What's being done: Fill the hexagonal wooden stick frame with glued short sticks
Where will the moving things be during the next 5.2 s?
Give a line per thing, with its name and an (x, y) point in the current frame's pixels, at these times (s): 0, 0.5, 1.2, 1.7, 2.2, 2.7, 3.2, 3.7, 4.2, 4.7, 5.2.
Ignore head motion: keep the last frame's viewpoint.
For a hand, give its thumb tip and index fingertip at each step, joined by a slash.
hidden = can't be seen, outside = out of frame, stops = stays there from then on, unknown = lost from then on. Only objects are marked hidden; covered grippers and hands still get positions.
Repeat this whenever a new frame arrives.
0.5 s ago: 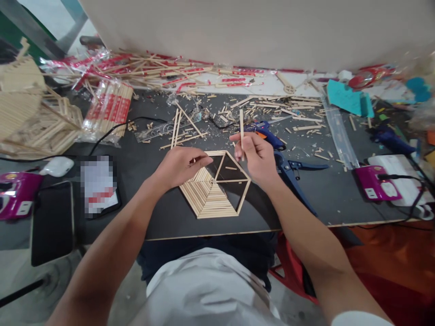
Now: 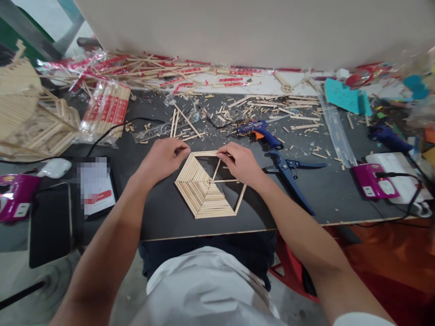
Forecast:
left hand: (187, 150)/(188, 151) (192, 154)/(193, 156) (193, 154)/(195, 156) (196, 154)/(195, 156) (197, 155)/(194, 156) (199, 156)/(193, 156) (199, 156)/(193, 156) (199, 155)/(193, 156) (198, 156)/(193, 156) (197, 155)/(195, 156) (209, 157)/(209, 159)
right hand: (217, 154)/(216, 158) (213, 156)/(212, 159) (214, 157)/(212, 160) (213, 156)/(210, 161) (214, 155)/(211, 161) (212, 156)/(210, 162) (228, 159)/(227, 158) stops

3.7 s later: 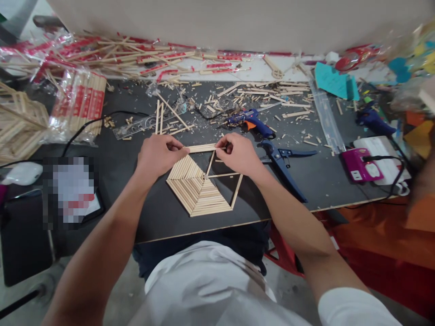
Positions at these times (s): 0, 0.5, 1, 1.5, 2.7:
left hand: (188, 150)/(183, 151) (188, 150)/(183, 151) (187, 150)/(185, 151) (200, 152)/(200, 153) (196, 157)/(202, 157)
right hand: (219, 151)/(217, 151) (217, 151)/(217, 151) (217, 151)/(217, 152) (216, 151)/(217, 151) (211, 155)/(215, 153)

